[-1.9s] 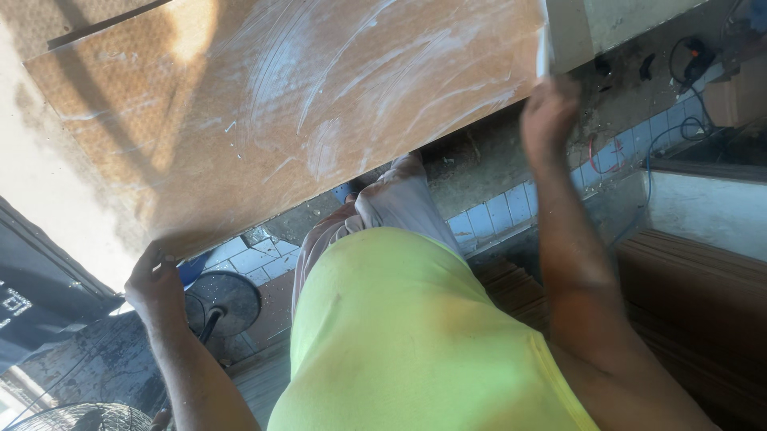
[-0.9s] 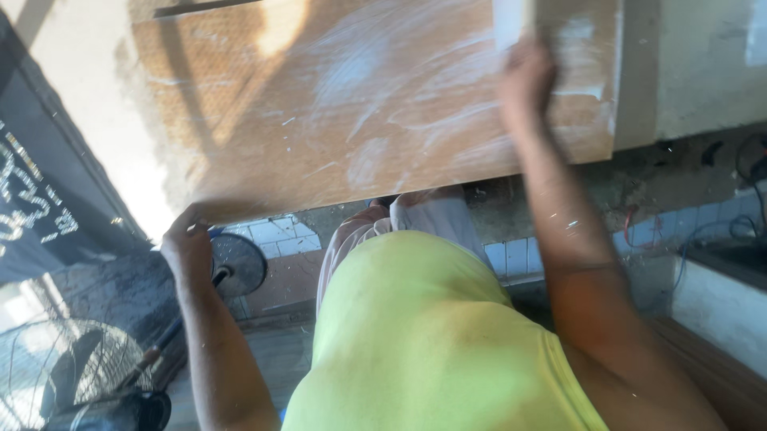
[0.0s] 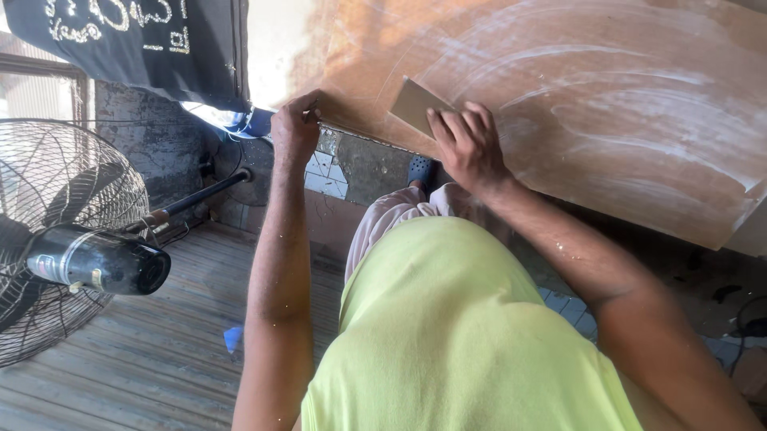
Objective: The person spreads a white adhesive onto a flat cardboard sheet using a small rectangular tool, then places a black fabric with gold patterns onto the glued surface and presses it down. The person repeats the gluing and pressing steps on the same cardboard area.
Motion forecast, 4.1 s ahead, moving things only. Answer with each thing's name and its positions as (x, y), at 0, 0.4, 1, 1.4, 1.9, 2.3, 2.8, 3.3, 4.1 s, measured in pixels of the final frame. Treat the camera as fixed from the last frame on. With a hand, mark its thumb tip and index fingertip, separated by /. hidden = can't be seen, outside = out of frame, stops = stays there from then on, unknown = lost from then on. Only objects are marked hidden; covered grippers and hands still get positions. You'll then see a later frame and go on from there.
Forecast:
small rectangular glue spreader: (419, 108) (445, 104) (323, 125) outside (424, 49) outside (369, 40) (725, 188) outside
brown cardboard sheet: (545, 102) (519, 91) (495, 87) (500, 84) (515, 83) (519, 71) (566, 55) (621, 71) (638, 78)
left hand: (316, 109)/(317, 92) (313, 113)/(315, 97) (315, 115)/(314, 110) (315, 117)/(314, 113) (315, 113)/(311, 107) (312, 112)/(309, 106) (320, 103)/(318, 99) (334, 109)/(334, 96) (336, 124)/(318, 101)
right hand: (434, 145)/(425, 130) (446, 146)/(444, 129) (359, 128)/(353, 118) outside (424, 95)/(420, 95) (461, 3)/outside (406, 59)/(392, 52) (686, 211)/(683, 214) (715, 245)/outside

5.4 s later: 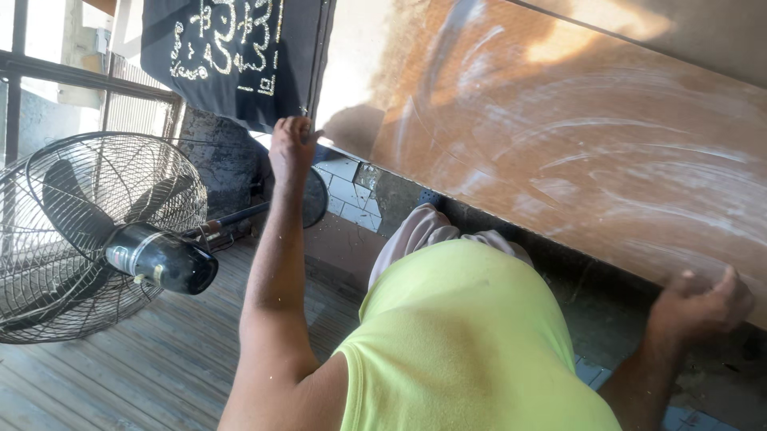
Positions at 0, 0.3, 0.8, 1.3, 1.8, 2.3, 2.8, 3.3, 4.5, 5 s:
black fabric with gold calligraphy: (230, 50) (225, 23) (237, 6) outside outside outside outside hidden outside outside
left hand: (324, 131)/(310, 119) (302, 116)/(296, 109) (268, 88)/(274, 98) (395, 104)/(381, 101) (460, 109)/(507, 48) (427, 32)/(434, 22) (355, 99)/(352, 100) (346, 110)/(346, 94) outside outside
right hand: (690, 281)/(728, 276) (653, 260)/(663, 248) (631, 245)/(639, 237) (496, 192)/(524, 154) (535, 203)/(544, 182) (690, 353)/(702, 352) outside outside outside outside

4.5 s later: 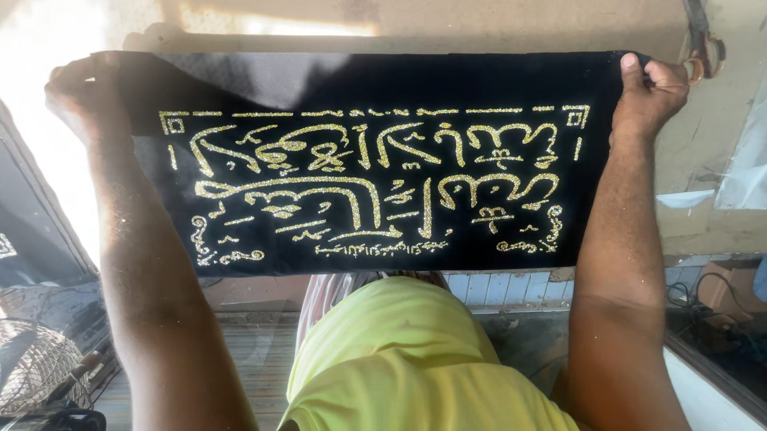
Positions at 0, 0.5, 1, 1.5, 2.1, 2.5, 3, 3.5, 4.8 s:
black fabric with gold calligraphy: (374, 165) (372, 158) (375, 157) (380, 156) (394, 176) (399, 177) (408, 195) (401, 202) (407, 200)
left hand: (109, 73)/(105, 62) (113, 50)/(113, 69) (120, 53)/(116, 67) (65, 42)/(68, 51) (83, 72)/(85, 86) (83, 70)/(96, 90) (129, 148)/(133, 146) (149, 182)/(153, 180) (311, 301)/(261, 248)
right hand: (625, 61)/(635, 69) (629, 49)/(629, 75) (626, 56)/(635, 67) (703, 50)/(712, 66) (684, 74)/(698, 77) (686, 60)/(694, 53) (672, 163)/(669, 168) (642, 188)/(633, 191) (524, 297)/(563, 255)

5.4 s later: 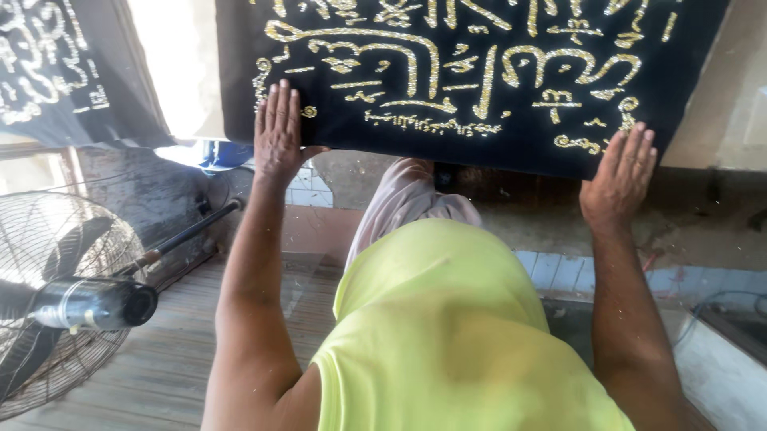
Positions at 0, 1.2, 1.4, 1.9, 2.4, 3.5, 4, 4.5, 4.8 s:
black fabric with gold calligraphy: (455, 54) (471, 43) (473, 36) (475, 35) (480, 23) (488, 15) (491, 19) (489, 24) (489, 31)
left hand: (330, 153)/(290, 88) outside outside outside outside (344, 27)/outside (338, 44)/(291, 5) (337, 70)/(293, 24) (341, 78)/(294, 33)
right hand: (585, 163)/(623, 133) (646, 7)/outside (649, 8)/outside (651, 4)/outside outside (633, 68)/(713, 35) (634, 86)/(711, 58) (624, 114)/(706, 79) (622, 121)/(699, 92)

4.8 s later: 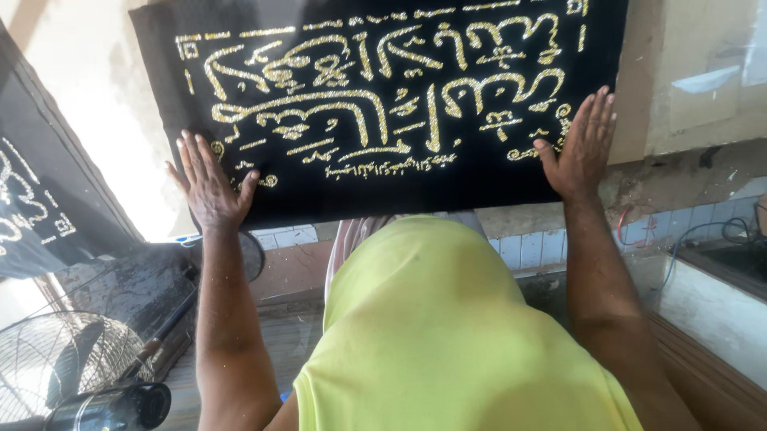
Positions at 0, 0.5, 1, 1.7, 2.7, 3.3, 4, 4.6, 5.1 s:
black fabric with gold calligraphy: (386, 90) (387, 106) (399, 102) (409, 125) (378, 119) (386, 119) (373, 124) (347, 119) (334, 120)
left hand: (257, 170)/(196, 137) (376, 170)/(318, 137) (581, 187)/(574, 135) (553, 196)/(514, 143) (457, 217)/(412, 171) (418, 219)/(366, 179) (383, 232)/(326, 192) (321, 232)/(275, 204) (295, 235)/(246, 206)
right hand: (535, 138)/(595, 95) (555, 125)/(603, 83) (552, 35)/outside (493, 59)/outside (387, 93)/(379, 26) (342, 100)/(332, 33) (296, 112)/(287, 42) (233, 118)/(214, 53) (195, 123)/(169, 65)

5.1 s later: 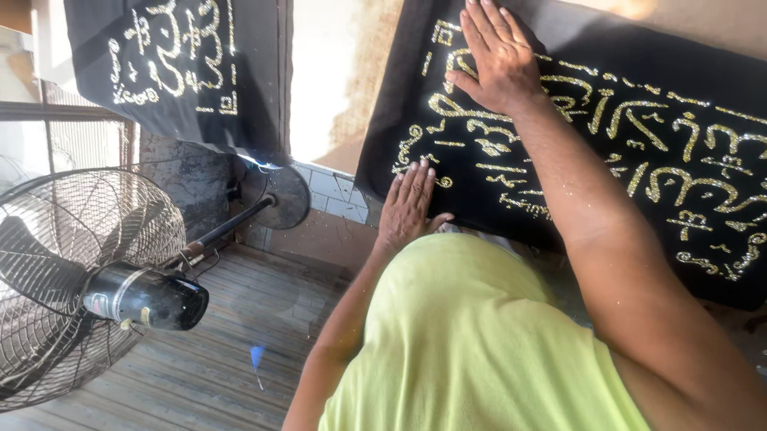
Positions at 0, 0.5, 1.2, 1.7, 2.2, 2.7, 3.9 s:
black fabric with gold calligraphy: (581, 141) (579, 129) (612, 154) (606, 153) (623, 162) (617, 149) (625, 174)
left hand: (452, 214)/(428, 164) (428, 180)/(385, 139) (429, 184)/(384, 139) (457, 175)/(398, 133) (624, 280)/(635, 213) (613, 268)/(627, 209) (426, 193)/(369, 162)
right hand: (446, 70)/(468, 9) (403, 53)/outside (492, 81)/(532, 22) outside outside (685, 290)/(758, 280) (646, 273)/(677, 243)

